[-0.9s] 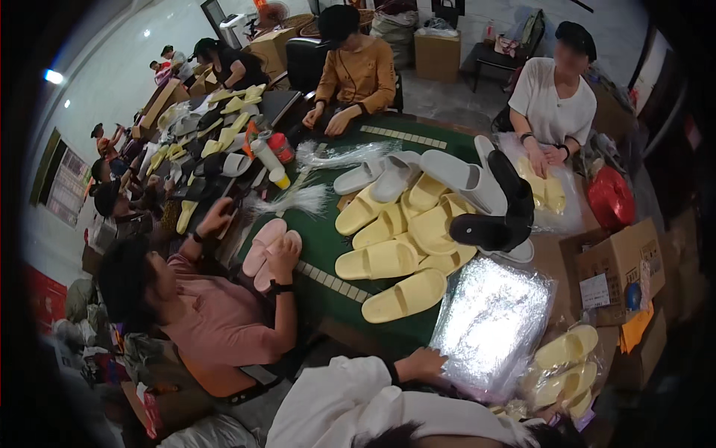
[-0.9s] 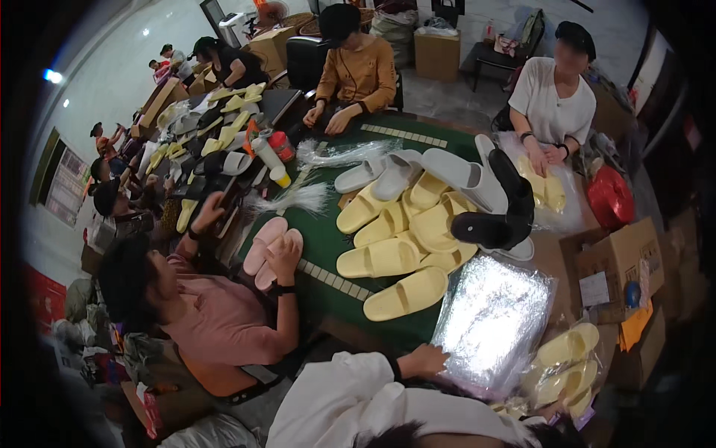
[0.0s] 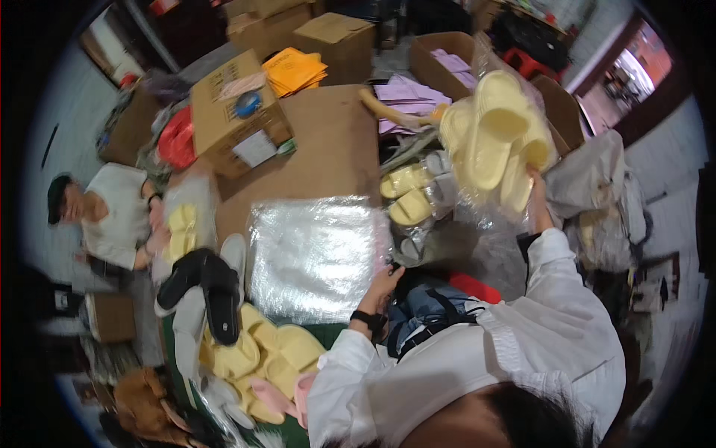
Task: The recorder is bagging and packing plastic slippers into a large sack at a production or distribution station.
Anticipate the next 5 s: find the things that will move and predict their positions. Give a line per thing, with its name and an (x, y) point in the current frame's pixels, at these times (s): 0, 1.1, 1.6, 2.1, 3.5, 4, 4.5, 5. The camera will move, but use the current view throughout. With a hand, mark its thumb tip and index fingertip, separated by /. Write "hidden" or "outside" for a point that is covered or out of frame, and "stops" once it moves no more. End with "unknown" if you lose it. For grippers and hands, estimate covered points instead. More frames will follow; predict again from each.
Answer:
yellow slippers in clear plastic bag: (500, 137) (460, 194) (455, 208) hidden (470, 228) (452, 223) stops
large green woven sack: (431, 218) (444, 187) (451, 189) (454, 190) (461, 206) (452, 192) (457, 214) (460, 205)
left hand: (405, 270)/(394, 265) (419, 255)/(414, 249) (459, 264)/(453, 256) (457, 280)/(457, 269) (450, 288)/(459, 280) (449, 252)/(452, 266) (445, 262)/(443, 261) (445, 279)/(445, 275)
right hand: (526, 166)/(515, 163) (462, 224)/(455, 221) (449, 253)/(447, 244) unknown

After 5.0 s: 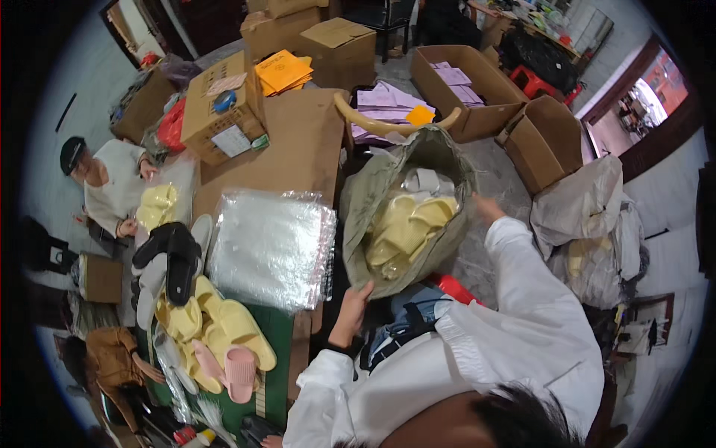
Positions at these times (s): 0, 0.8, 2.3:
large green woven sack: (407, 213) (401, 198) (386, 232)
left hand: (371, 283)/(376, 279) (364, 253)/(372, 254) (402, 246)/(405, 239)
right hand: (470, 192)/(476, 203) (464, 217)/(464, 224) (405, 214)/(398, 214)

